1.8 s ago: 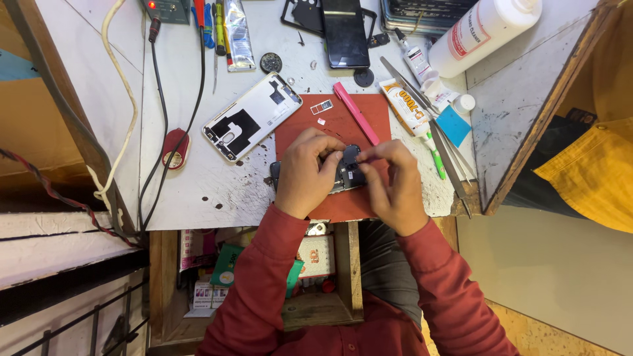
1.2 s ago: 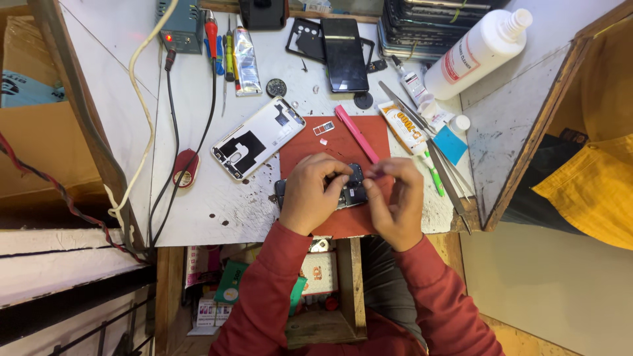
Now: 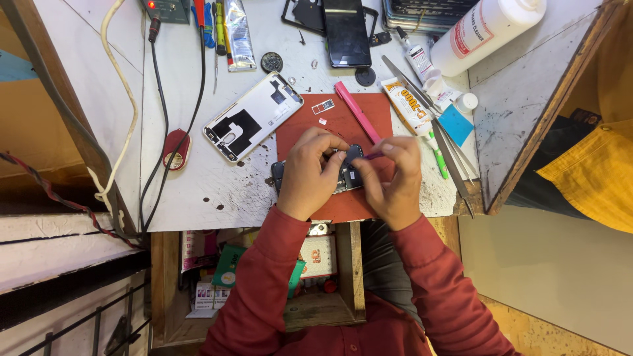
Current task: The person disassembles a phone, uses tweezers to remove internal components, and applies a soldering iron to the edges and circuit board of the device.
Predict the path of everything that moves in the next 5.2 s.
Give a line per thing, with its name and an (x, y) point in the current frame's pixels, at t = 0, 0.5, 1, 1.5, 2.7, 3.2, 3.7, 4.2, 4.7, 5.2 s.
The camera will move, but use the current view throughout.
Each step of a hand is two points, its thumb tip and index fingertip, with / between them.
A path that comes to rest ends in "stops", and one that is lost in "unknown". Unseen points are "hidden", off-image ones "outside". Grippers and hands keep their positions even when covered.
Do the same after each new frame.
purple screwdriver: (376, 155) (375, 150) (379, 137) (394, 136) (383, 136) (387, 109) (320, 110) (323, 98) (332, 97) outside
SIM card tray: (322, 107) (322, 107) (322, 107) (322, 107) (322, 107) (322, 107) (308, 106) (306, 105) (310, 104) outside
left hand: (341, 154)/(343, 149) (341, 153)/(343, 147) (350, 155)/(349, 153) (351, 153)/(350, 151) (352, 152)/(351, 151) (337, 135)/(337, 133) (293, 127)/(291, 123) (295, 126)/(294, 123) (296, 129)/(295, 126) (308, 127)/(307, 120)
right hand: (361, 158)/(387, 146) (369, 149)/(381, 133) (377, 150)/(397, 121) (385, 146)/(420, 120) (385, 147)/(405, 121) (386, 123)/(384, 112) (313, 121)/(323, 114) (316, 105)/(320, 94) (322, 106)/(328, 96) (616, 35)/(615, 37)

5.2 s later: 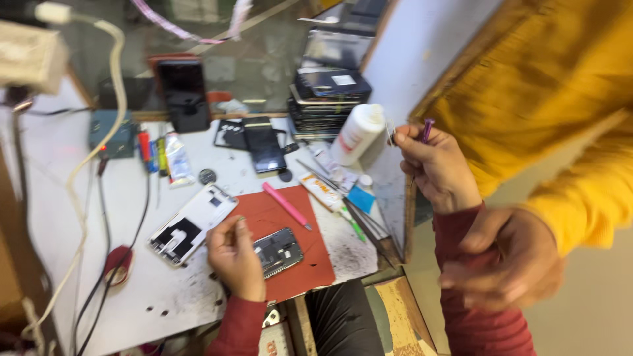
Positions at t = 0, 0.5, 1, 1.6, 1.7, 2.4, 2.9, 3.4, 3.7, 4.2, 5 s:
opened black smartphone: (269, 256) (269, 256) (269, 256) (256, 262) (261, 263) (256, 263) (258, 264) (257, 268) (261, 263) stops
purple screwdriver: (425, 135) (476, 134) (473, 137) (313, 166) (257, 178) (196, 206) (175, 233) (138, 250) (254, 191) (310, 214) (286, 216)
SIM card tray: (391, 134) (445, 127) (441, 131) (279, 174) (259, 183) (123, 248) stops
white phone back cover: (194, 224) (194, 224) (194, 224) (194, 224) (194, 224) (178, 229) (159, 247) (122, 262) (128, 248) stops
left hand: (240, 224)/(238, 219) (239, 221)/(238, 218) (236, 225)/(235, 221) (263, 231)/(262, 230) (272, 235)/(270, 233) (266, 235)/(264, 231) (266, 239)/(264, 233) (269, 248)/(262, 239) (261, 238)/(261, 237) (253, 224)/(253, 222) (251, 228)/(252, 225)
right hand: (400, 137)/(400, 137) (451, 129)/(449, 130) (452, 135)/(449, 136) (295, 180)/(294, 176) (246, 193)/(244, 187) (209, 231)/(170, 198) (187, 242)/(132, 223) (149, 253)/(94, 244) (238, 198)/(241, 202) (304, 220)/(330, 191) (280, 223)/(286, 207)

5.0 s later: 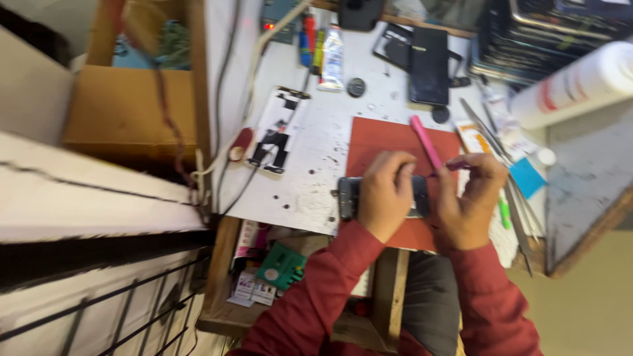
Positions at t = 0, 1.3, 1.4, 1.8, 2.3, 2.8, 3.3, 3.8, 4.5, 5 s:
opened black smartphone: (383, 198) (380, 200) (381, 199) (384, 202) (383, 201) (389, 200) (382, 200) (385, 200) (385, 203) (403, 206)
purple screwdriver: (455, 167) (492, 168) (520, 176) (508, 204) (498, 209) (469, 203) (483, 206) (498, 199) (543, 208) (540, 207)
left hand: (408, 164)/(410, 161) (423, 179)/(424, 177) (422, 177)/(422, 177) (417, 171)/(418, 168) (415, 168)/(415, 165) (417, 169)/(419, 165) (416, 171)/(416, 168) (428, 196)/(429, 192) (430, 198)/(431, 195) (395, 167)/(396, 164)
right hand: (440, 171)/(464, 158) (453, 175)/(495, 153) (478, 179)/(529, 170) (458, 204)/(510, 196) (433, 211)/(477, 206) (453, 203)/(486, 195) (449, 203)/(486, 194) (455, 200)/(479, 179) (495, 208)/(550, 204) (477, 203)/(487, 192)

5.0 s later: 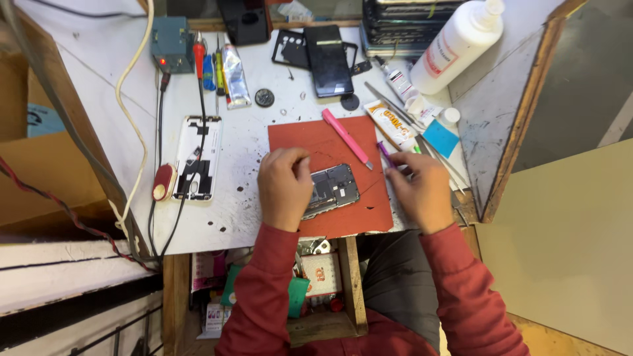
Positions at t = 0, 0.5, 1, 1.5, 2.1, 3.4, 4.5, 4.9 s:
small round tin: (264, 98) (264, 98) (264, 90) (345, 210) (356, 227) (362, 232) (362, 231) (264, 123)
curved metal tweezers: (389, 105) (404, 107) (404, 95) (423, 206) (422, 239) (425, 232) (429, 231) (441, 224)
left hand: (305, 160)/(306, 156) (279, 140)/(273, 132) (277, 99)/(261, 82) (362, 225)/(349, 198) (371, 245)/(355, 214) (369, 249)/(358, 217) (363, 247)/(360, 214) (272, 132)/(256, 113)
right hand: (389, 170)/(393, 157) (417, 115)/(422, 107) (421, 111)/(413, 100) (407, 213)/(411, 201) (395, 237)/(404, 229) (402, 234)/(404, 227) (406, 231)/(408, 226) (423, 219)/(429, 213)

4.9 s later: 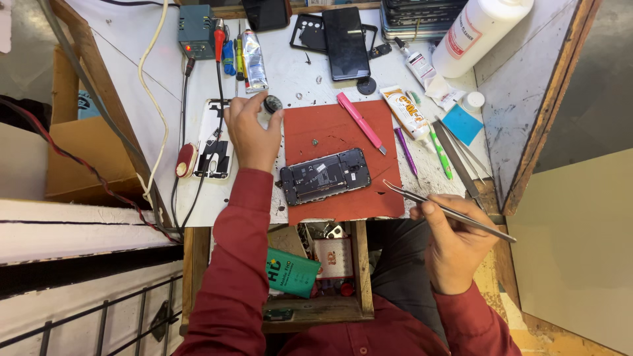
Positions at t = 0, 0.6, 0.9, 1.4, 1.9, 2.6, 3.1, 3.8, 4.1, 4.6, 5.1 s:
opened black smartphone: (325, 177) (324, 172) (333, 177) (338, 172) (337, 171) (338, 169) (335, 175) (334, 181) (332, 182) (334, 182) (340, 179)
curved metal tweezers: (450, 212) (447, 208) (422, 213) (393, 213) (389, 217) (456, 201) (460, 169) (466, 125) stops
flat metal file: (458, 163) (458, 163) (458, 163) (458, 163) (458, 163) (458, 163) (458, 163) (465, 160) (464, 176) (402, 209) (395, 184)
left hand: (281, 113)/(266, 94) (327, 200)/(309, 159) (329, 191)/(324, 180) (332, 191)/(328, 174) (332, 190)/(330, 168) (326, 191)/(335, 171) (327, 192)/(318, 173) (327, 198)/(311, 166) (326, 197)/(310, 167) (328, 197)/(316, 169) (317, 195)/(328, 173)
right hand: (427, 205)/(434, 199) (430, 199)/(435, 198) (407, 202)/(412, 202) (375, 202)/(381, 203) (368, 204)/(377, 203) (433, 169)/(443, 177) (442, 149)/(469, 103) (489, 204)/(497, 210) (485, 225)/(485, 222) (408, 264)/(398, 257) (368, 232)/(377, 217)

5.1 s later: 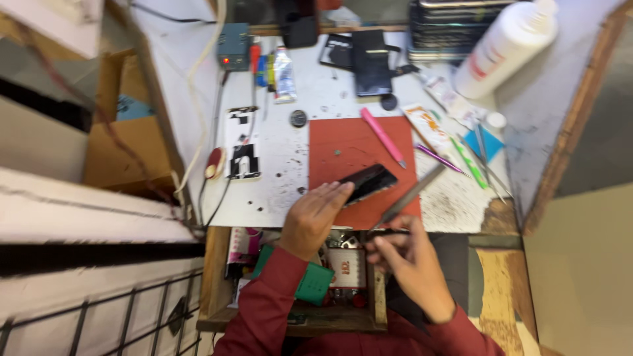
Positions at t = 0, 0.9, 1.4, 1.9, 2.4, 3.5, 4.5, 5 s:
small round tin: (299, 119) (299, 119) (299, 119) (299, 119) (299, 119) (299, 119) (351, 160) (358, 157)
flat metal file: (409, 197) (398, 187) (403, 190) (408, 194) (393, 207) stops
red soldering iron: (255, 56) (255, 56) (397, 161) (467, 241) (450, 246) (466, 247) (455, 241) (428, 263)
left hand: (335, 202)/(348, 181) (224, 204)/(222, 199) (227, 242)/(227, 232) (368, 244)/(364, 234) (343, 234)/(346, 225) (349, 231)/(345, 222) (355, 171)/(351, 150) (357, 171)/(354, 143)
right hand: (380, 241)/(390, 227) (218, 80)/(230, 92) (392, 150)/(386, 149) (470, 237)/(466, 237) (444, 239)/(444, 235) (445, 237)/(451, 237) (448, 228)/(444, 233) (428, 254)/(432, 248)

